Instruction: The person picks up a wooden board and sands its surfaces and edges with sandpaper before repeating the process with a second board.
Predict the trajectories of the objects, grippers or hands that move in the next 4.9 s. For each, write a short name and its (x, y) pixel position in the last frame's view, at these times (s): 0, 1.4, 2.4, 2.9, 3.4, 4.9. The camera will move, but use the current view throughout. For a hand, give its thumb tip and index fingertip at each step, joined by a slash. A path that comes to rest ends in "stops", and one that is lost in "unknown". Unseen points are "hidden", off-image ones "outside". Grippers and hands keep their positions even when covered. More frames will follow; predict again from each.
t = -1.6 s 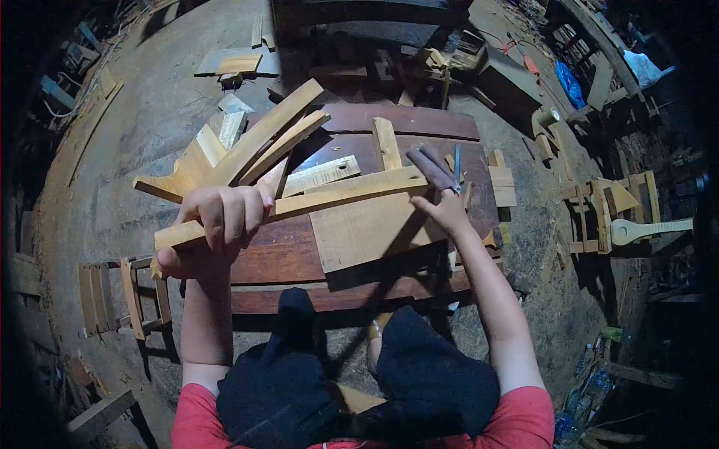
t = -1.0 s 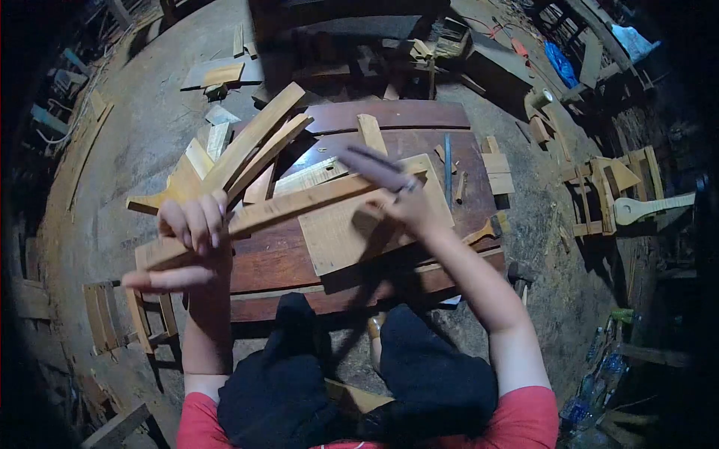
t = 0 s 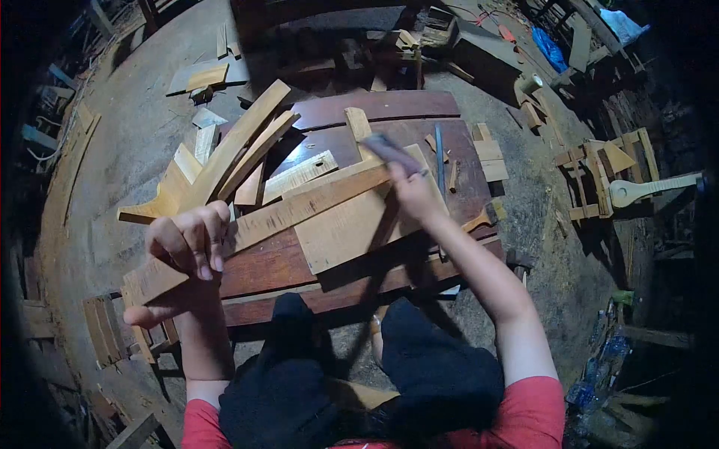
long narrow wooden board: (281, 216) (247, 222) (258, 206) (266, 197) (266, 222) (240, 240)
purple rolled sandpaper: (393, 156) (387, 152) (366, 156) (319, 158) (401, 153) (366, 168)
left hand: (139, 343)/(186, 279) (145, 341)/(201, 268) (108, 301)/(159, 193) (100, 254)/(145, 239) (126, 333)/(165, 284) (146, 349)/(174, 299)
right hand: (388, 169)/(379, 162) (383, 165)/(379, 159) (375, 190)/(374, 163) (327, 199)/(313, 162) (400, 168)/(386, 149) (374, 179)/(355, 172)

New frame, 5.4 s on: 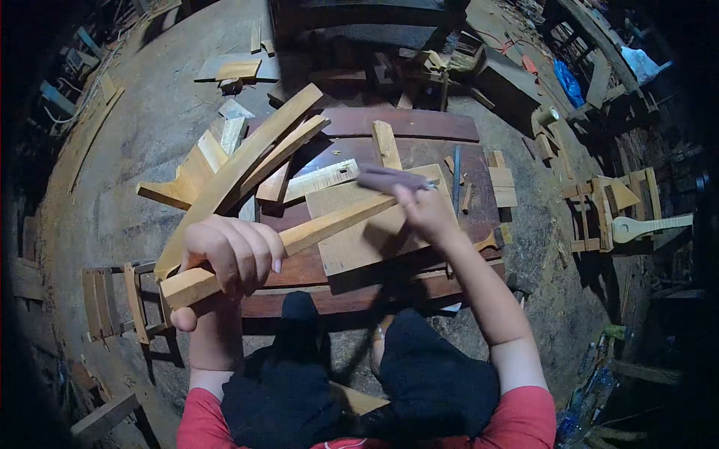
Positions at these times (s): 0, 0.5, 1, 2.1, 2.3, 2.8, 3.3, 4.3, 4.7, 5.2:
long narrow wooden board: (309, 232) (311, 231) (311, 232) (304, 197) (319, 199) (340, 211) (348, 212) (367, 225) (342, 197) (328, 215)
purple rolled sandpaper: (393, 181) (367, 188) (367, 189) (415, 171) (414, 167) (431, 167) (436, 172) (371, 188) (371, 156) (417, 166)
left hand: (190, 339)/(218, 287) (193, 345)/(224, 293) (190, 343)/(220, 288) (139, 255)/(204, 181) (168, 230)/(225, 195) (215, 273)/(258, 244) (202, 295)/(247, 254) (233, 360)/(279, 265) (173, 241)/(208, 250) (192, 293)/(226, 294)
right hand: (399, 192)/(389, 190) (372, 196)/(359, 196) (378, 206)/(362, 197) (407, 189)/(409, 171) (405, 185)/(404, 157) (425, 182)/(419, 163) (427, 180)/(420, 163) (373, 233)/(400, 217) (356, 213)/(364, 171) (414, 188)/(409, 188)

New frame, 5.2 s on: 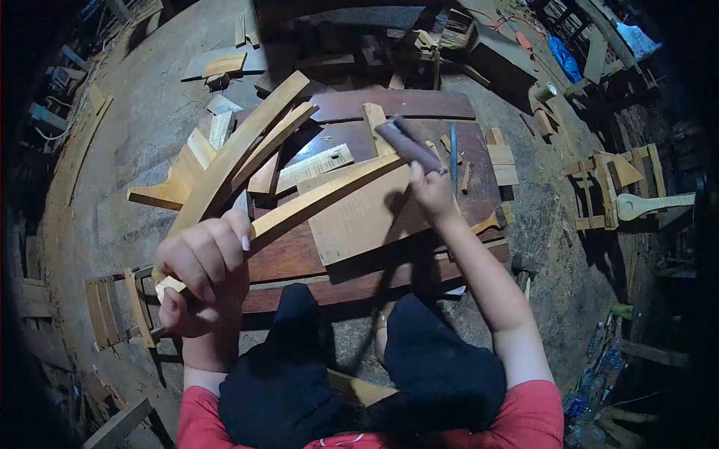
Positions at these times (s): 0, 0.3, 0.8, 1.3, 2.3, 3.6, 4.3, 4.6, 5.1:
long narrow wooden board: (301, 205) (298, 205) (296, 205) (300, 200) (295, 203) (271, 194) (289, 182) (297, 177) (293, 172)
purple rolled sandpaper: (409, 146) (313, 172) (320, 170) (328, 160) (336, 173) (396, 133) (344, 141) (440, 138) (438, 161)
left hand: (163, 300)/(202, 296) (159, 291)/(201, 293) (156, 291)/(196, 286) (153, 280)/(195, 285) (155, 277)/(192, 283) (140, 249)/(175, 251) unknown
right hand: (406, 169)/(402, 170) (339, 216)/(323, 183) (343, 200)/(337, 179) (350, 193)/(346, 170) (359, 206)/(355, 191) (395, 138)/(389, 143) (359, 158)/(360, 161) (443, 145)/(430, 133) (430, 174)/(435, 151)

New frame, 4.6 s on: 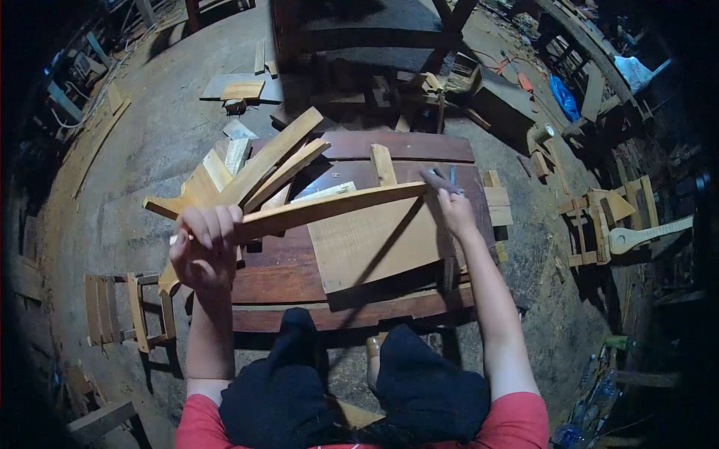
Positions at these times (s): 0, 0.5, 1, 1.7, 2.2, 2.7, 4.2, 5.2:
long narrow wooden board: (312, 210) (304, 204) (295, 214) (250, 183) (260, 188) stops
purple rolled sandpaper: (439, 182) (437, 202) (426, 204) (427, 205) (428, 206) (424, 206) (453, 206) hidden
left hand: (179, 236)/(203, 242) (187, 212)/(218, 212) (180, 227)/(213, 225) (175, 238)/(203, 226) (195, 240)/(220, 234) (245, 241)/(252, 242) (226, 270)/(217, 272) (249, 221)/(235, 213)
right hand: (442, 188)/(431, 176) (428, 215)/(434, 193) (420, 222)/(424, 205) (420, 222)/(425, 206) (421, 222)/(425, 207) (421, 224)/(417, 203) (464, 210)/(470, 214) (440, 211)/(447, 195)

